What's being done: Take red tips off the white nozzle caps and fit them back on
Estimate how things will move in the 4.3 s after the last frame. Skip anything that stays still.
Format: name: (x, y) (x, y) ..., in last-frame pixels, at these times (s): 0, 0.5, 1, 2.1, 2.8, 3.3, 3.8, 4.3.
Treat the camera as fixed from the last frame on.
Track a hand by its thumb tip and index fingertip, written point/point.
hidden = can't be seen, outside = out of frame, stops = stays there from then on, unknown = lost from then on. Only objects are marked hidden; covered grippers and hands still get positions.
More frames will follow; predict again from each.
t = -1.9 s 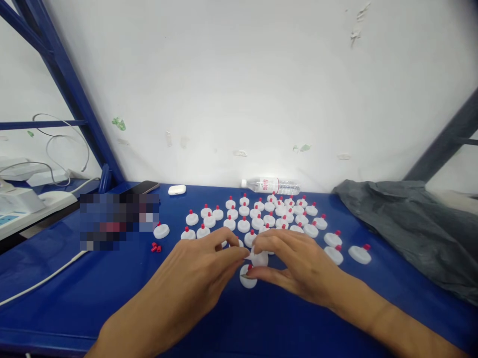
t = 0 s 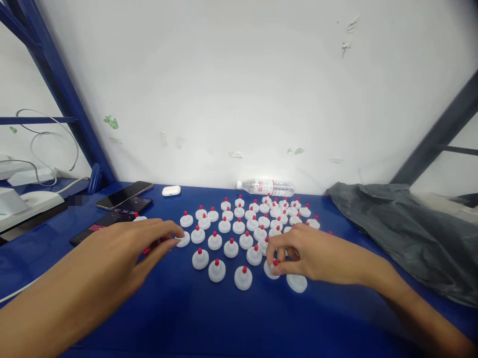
white nozzle cap: (297, 282) (297, 282) (286, 260) (255, 258) (256, 253) (253, 264) (310, 257) (279, 275)
small red tip: hidden (148, 249) hidden (238, 257) hidden hidden (303, 252) (284, 267)
left hand: (179, 240)/(185, 239) (142, 250)/(149, 246) (163, 237)/(163, 244) (237, 262)/(235, 267) (235, 258)/(239, 273) (230, 265)/(236, 285) (195, 242)/(180, 267) (150, 240)/(157, 233)
right hand: (271, 273)/(273, 270) (309, 304)/(292, 272) (287, 270)/(283, 257) (249, 274)/(247, 247) (256, 264)/(245, 235) (253, 273)/(242, 251) (300, 259)/(295, 251) (301, 262)/(293, 244)

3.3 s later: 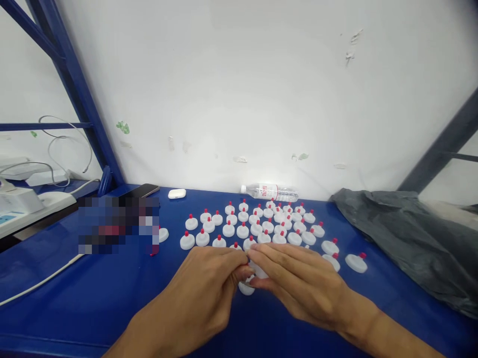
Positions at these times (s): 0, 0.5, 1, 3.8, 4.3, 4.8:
white nozzle cap: (258, 267) (314, 262) (283, 280) stops
white nozzle cap: hidden hidden (301, 253) hidden (302, 280) (311, 255)
small red tip: hidden (306, 258) (288, 272) stops
small red tip: hidden hidden (150, 252) (274, 295) (290, 269) (312, 245)
left hand: (235, 268)/(240, 288) (202, 244)/(187, 268) (157, 242)/(163, 235) (264, 306)/(266, 307) (224, 268)/(233, 276) (161, 248)/(171, 245)
right hand: (258, 277)/(247, 255) (303, 264)/(299, 256) (304, 268)/(297, 249) unknown

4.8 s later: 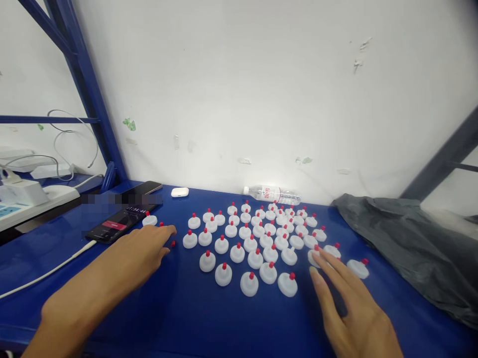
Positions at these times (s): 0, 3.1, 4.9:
white nozzle cap: (289, 257) (293, 305) (293, 266)
small red tip: (173, 244) hidden (300, 257)
left hand: (164, 245)/(174, 243) (271, 309)/(278, 315) (176, 234)/(174, 226)
right hand: (315, 280)/(311, 256) (300, 324)/(282, 319) (294, 288)/(290, 261)

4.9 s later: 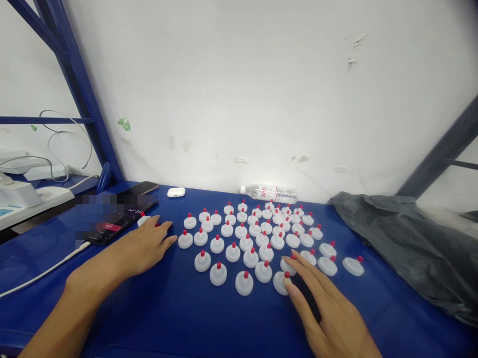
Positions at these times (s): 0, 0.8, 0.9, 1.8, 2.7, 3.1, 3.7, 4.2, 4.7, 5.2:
white cap with red tip: hidden (168, 232) (170, 231) (184, 235) (186, 240) (187, 241) hidden hidden hidden hidden
white cap with red tip: (143, 221) (153, 219) (161, 218) (186, 225) (192, 229) (192, 229) hidden hidden hidden hidden
left hand: (172, 234)/(171, 227) (165, 223)/(169, 215) (170, 226)/(175, 217) (188, 232)/(200, 215) stops
right hand: (289, 287)/(285, 260) (290, 288)/(283, 265) (290, 288)/(284, 267) (286, 290)/(282, 269) (288, 289)/(280, 269) (285, 292)/(281, 266) (320, 208)/(305, 206) (306, 190)/(284, 198) (302, 195)/(283, 201) (291, 190)/(270, 195)

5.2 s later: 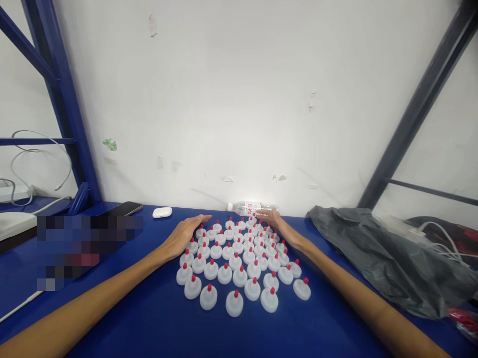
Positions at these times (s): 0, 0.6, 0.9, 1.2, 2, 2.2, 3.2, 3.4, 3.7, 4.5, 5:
left hand: (202, 215)/(212, 217) (203, 215)/(213, 217) (203, 215)/(213, 216) (203, 215)/(212, 217) (196, 216)/(200, 216) (195, 224)/(198, 218) stops
right hand: (274, 207)/(256, 212) (268, 207)/(252, 208) (265, 206)/(248, 208) (271, 205)/(253, 213) (269, 217)/(273, 230) (269, 224)/(274, 232) stops

